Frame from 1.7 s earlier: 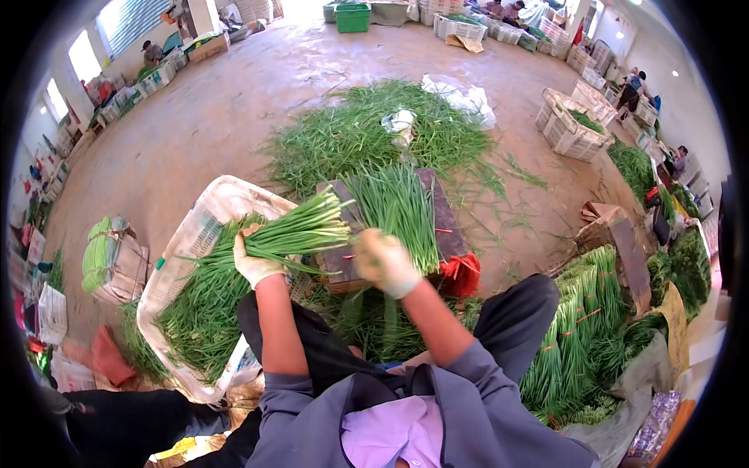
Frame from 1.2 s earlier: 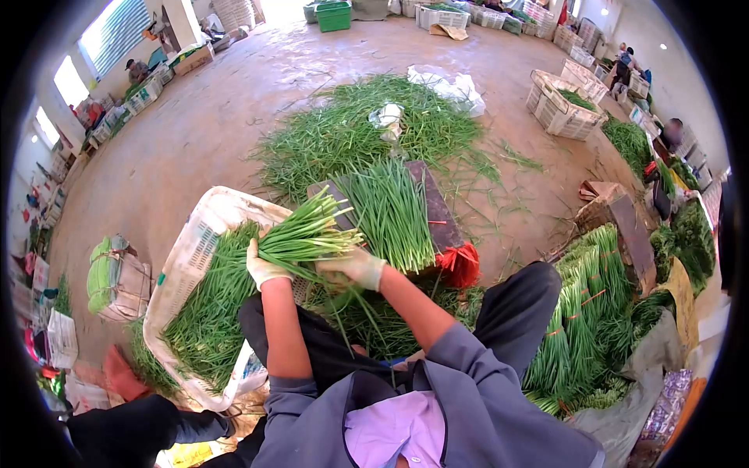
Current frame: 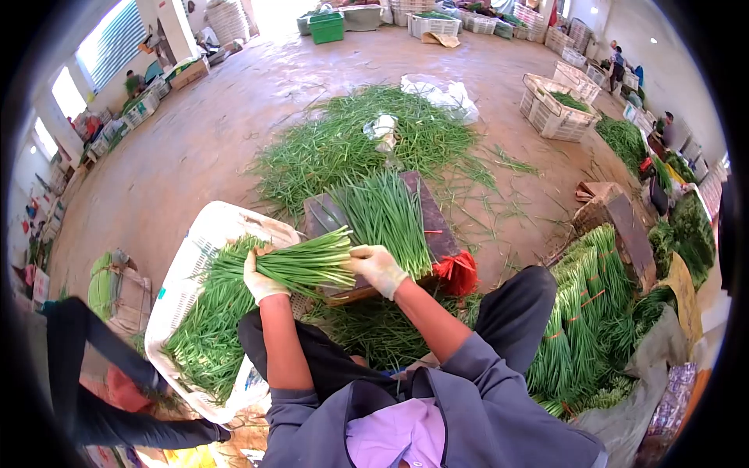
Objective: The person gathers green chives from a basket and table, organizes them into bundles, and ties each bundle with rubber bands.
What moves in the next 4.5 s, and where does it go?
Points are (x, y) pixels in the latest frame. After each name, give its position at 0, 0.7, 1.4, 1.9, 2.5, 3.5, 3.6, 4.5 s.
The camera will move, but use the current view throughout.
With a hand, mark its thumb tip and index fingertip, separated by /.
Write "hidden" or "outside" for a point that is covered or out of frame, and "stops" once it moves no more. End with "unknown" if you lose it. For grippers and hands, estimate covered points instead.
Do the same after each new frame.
bunch of green chives: (287, 264) (281, 268) (284, 256) (287, 255) (281, 257) (293, 258) (292, 259) (336, 242)
left hand: (248, 255)/(256, 251) (246, 249)/(251, 244) (240, 258)/(251, 253) (244, 257)/(253, 252) (240, 252)/(250, 248) (257, 249)/(267, 245) (257, 249)/(267, 246) (321, 238)/(328, 236)
right hand: (344, 263)/(342, 258) (362, 256)/(360, 254) (338, 268)/(344, 245) (341, 246)/(341, 235) (368, 292)/(366, 280) (313, 304)/(303, 286) (316, 304)/(310, 297) (336, 282)/(337, 257)

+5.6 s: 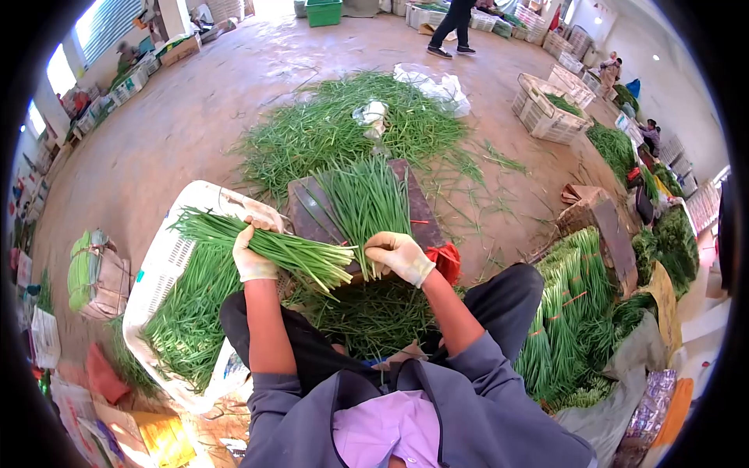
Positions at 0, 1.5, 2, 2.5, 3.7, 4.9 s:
left hand: (248, 228)/(247, 220) (242, 230)/(249, 230) (263, 227)/(268, 226) (282, 230)/(290, 225) (238, 235)/(251, 223) (228, 240)/(239, 227)
right hand: (370, 253)/(366, 251) (332, 284)/(340, 275) (314, 253)/(318, 237) (301, 247)/(313, 237) (330, 228)/(327, 235) (349, 241)/(352, 234)

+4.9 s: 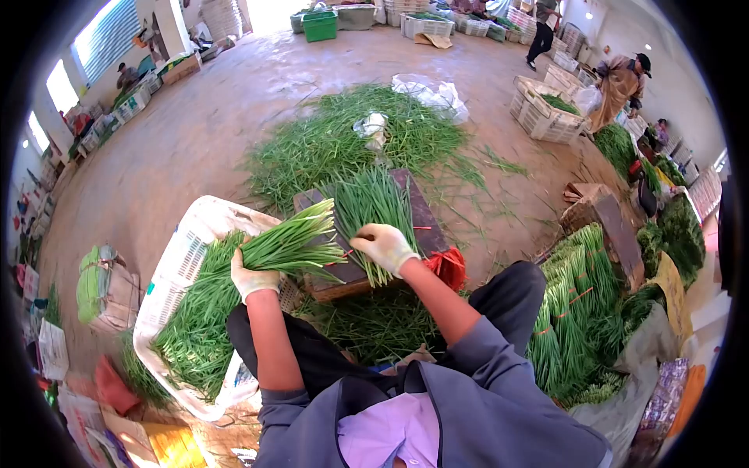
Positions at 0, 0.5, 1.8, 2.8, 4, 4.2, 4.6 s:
bunch of green chives: (272, 250) (279, 249) (266, 251) (273, 255) (268, 256) (269, 260) (270, 268)
left hand: (237, 250)/(247, 238) (244, 248)/(257, 235) (237, 246)/(246, 237) (257, 239)/(265, 235) (240, 245)/(249, 237) (255, 243)/(265, 238) (279, 254)/(286, 251)
right hand: (353, 247)/(357, 240) (342, 216)/(343, 214) (362, 296)/(351, 284) (322, 238)/(324, 234) (363, 313)/(356, 297) (331, 282)/(337, 226) (318, 301)/(328, 247)

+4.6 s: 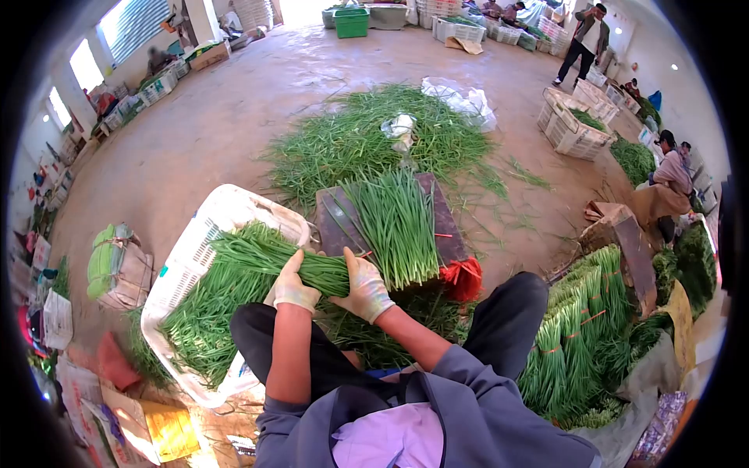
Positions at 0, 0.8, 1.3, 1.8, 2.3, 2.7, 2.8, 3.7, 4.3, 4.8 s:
bunch of green chives: (287, 263) (275, 293) (264, 280) (294, 268) (297, 274) stops
left hand: (298, 250)/(305, 248) (274, 271)/(281, 275) (260, 255)/(269, 256) (304, 291)/(321, 279) (331, 299)/(331, 291) (338, 301)/(335, 293) (339, 302)/(339, 297) (332, 301)/(336, 296) (327, 297)/(329, 293) (321, 300)/(325, 290)
right hand: (332, 301)/(348, 247) (323, 330)/(300, 307) (302, 333)/(291, 319) (313, 283)/(313, 283) (321, 273)/(327, 260) (290, 291)/(292, 282) (282, 292)/(283, 285) (311, 302)/(309, 296) (380, 286)/(373, 283) (329, 292)/(332, 282)

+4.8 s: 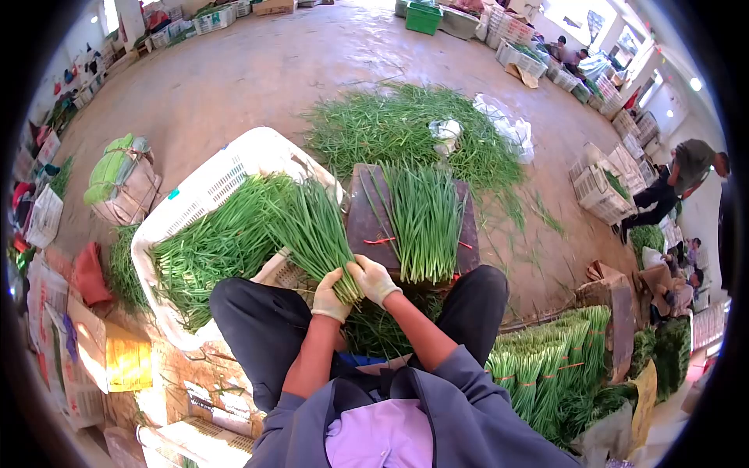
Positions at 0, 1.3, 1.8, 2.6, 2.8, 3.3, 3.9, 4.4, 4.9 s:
bunch of green chives: (318, 236) (319, 240) (312, 240) (311, 238) (342, 225) (416, 180) (372, 205) (310, 220) (307, 242)
left hand: (337, 270)/(344, 261) (335, 266)/(346, 259) (339, 266)/(343, 263) (350, 267)/(351, 259) (378, 277)/(377, 259) (364, 289)/(357, 281) (403, 249)/(385, 211) (334, 217)/(315, 197) (332, 248)/(321, 223)
right hand: (349, 264)/(352, 256) (346, 267)/(346, 263) (384, 279)/(388, 267) (375, 321)/(372, 304) (346, 278)/(361, 243) (395, 197)/(395, 194) (391, 219)/(374, 212) (388, 252)/(400, 213) (388, 266)/(396, 239)

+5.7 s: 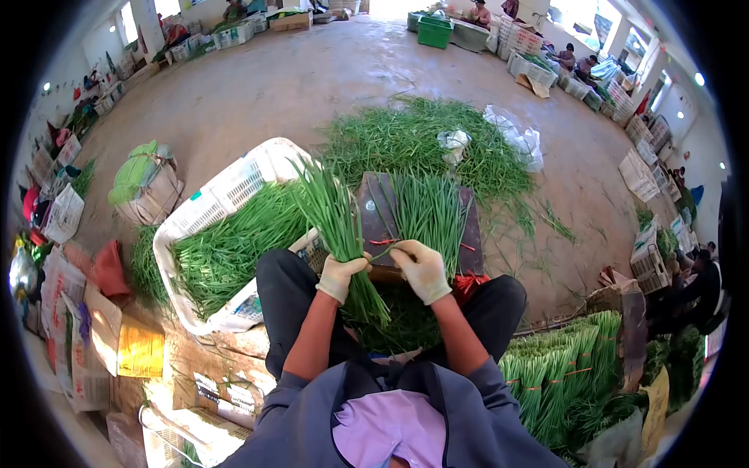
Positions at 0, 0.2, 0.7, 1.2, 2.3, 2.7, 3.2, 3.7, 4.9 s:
bunch of green chives: (343, 240) (356, 234) (359, 231) (355, 232) (300, 239) (298, 229) (307, 237) (307, 235) (318, 239)
left hand: (367, 259)/(363, 241) (367, 259)/(368, 247) (382, 264)/(379, 250) (375, 257)/(375, 246) (281, 217)/(286, 218) (273, 207)/(284, 211) (282, 212)/(296, 217) (285, 217)/(290, 216) (290, 225)/(296, 222)
right hand: (389, 254)/(389, 246) (339, 261)/(342, 251) (368, 230)/(370, 226) (430, 232)/(422, 234) (521, 243)/(508, 248) (394, 273)/(403, 243) (391, 246)/(390, 235) (369, 254)/(372, 245) (408, 245)/(404, 244)

